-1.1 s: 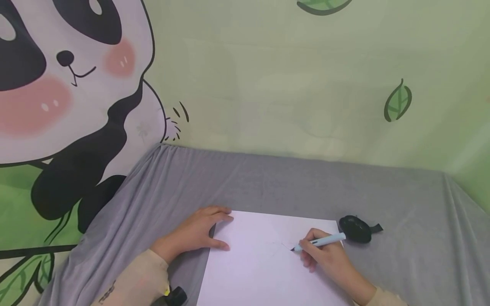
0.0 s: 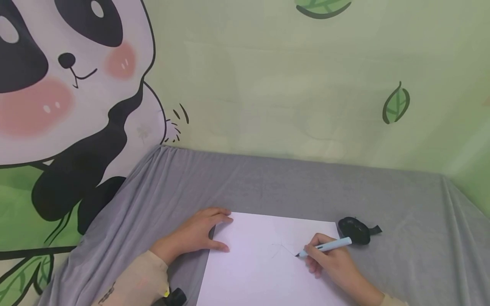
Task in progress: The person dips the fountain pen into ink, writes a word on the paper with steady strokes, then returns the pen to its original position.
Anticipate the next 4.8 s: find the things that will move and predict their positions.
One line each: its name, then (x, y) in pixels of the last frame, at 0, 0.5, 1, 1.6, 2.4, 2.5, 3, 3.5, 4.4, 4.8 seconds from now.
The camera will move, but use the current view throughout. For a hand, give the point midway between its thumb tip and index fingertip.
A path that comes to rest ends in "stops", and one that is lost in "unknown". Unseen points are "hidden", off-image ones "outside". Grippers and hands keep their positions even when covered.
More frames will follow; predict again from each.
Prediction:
light blue fountain pen: (324, 247) (326, 249) (329, 250) (331, 251) (332, 252) (332, 252) (333, 250) (345, 242) (375, 225) (382, 226)
right hand: (298, 243) (301, 245) (302, 246) (305, 246) (305, 247) (305, 246) (306, 244) (316, 233) (345, 211) (363, 209)

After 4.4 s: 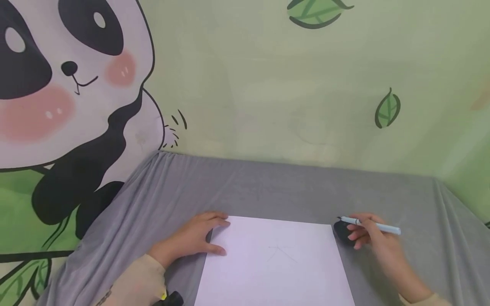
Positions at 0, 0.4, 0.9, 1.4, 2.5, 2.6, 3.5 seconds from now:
light blue fountain pen: (369, 224) (376, 225) (381, 227) (385, 234) (372, 240) (373, 241) (373, 246)
right hand: (341, 211) (357, 209) (361, 216) (368, 221) (363, 237) stops

